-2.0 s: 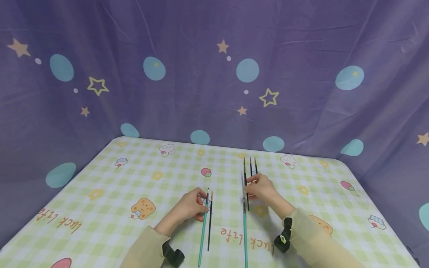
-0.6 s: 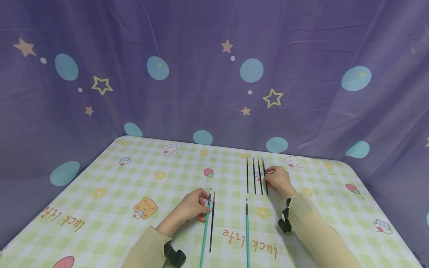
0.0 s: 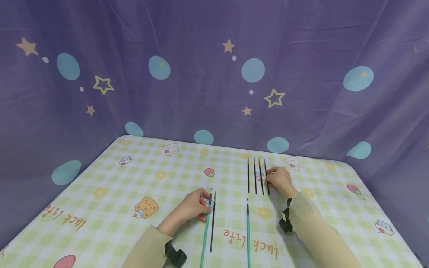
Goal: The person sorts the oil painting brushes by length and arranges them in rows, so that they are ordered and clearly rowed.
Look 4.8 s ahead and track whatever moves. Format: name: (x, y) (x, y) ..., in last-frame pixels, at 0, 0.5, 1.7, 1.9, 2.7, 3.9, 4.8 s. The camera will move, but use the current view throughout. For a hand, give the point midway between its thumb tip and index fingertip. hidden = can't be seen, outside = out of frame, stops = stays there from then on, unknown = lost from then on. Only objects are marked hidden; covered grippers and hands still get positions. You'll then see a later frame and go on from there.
thin black paintbrush: (213, 222) (213, 222) (213, 222) (213, 222) (220, 220) (234, 206) (262, 187)
right hand: (263, 176) (260, 175) (210, 216) (210, 217) (213, 215) (229, 201) (257, 183)

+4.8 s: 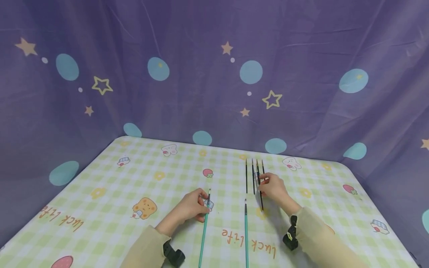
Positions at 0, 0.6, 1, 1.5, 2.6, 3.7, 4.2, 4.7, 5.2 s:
thin black paintbrush: (260, 187) (270, 180) stops
long teal paintbrush: (205, 227) (205, 227) (205, 227) (205, 227) (208, 229) (224, 229) (240, 231) (240, 235) (239, 235)
left hand: (205, 204) (205, 204) (204, 204) (205, 204) (206, 206) (223, 206) (238, 208) (236, 212) (236, 213)
right hand: (255, 183) (266, 177) stops

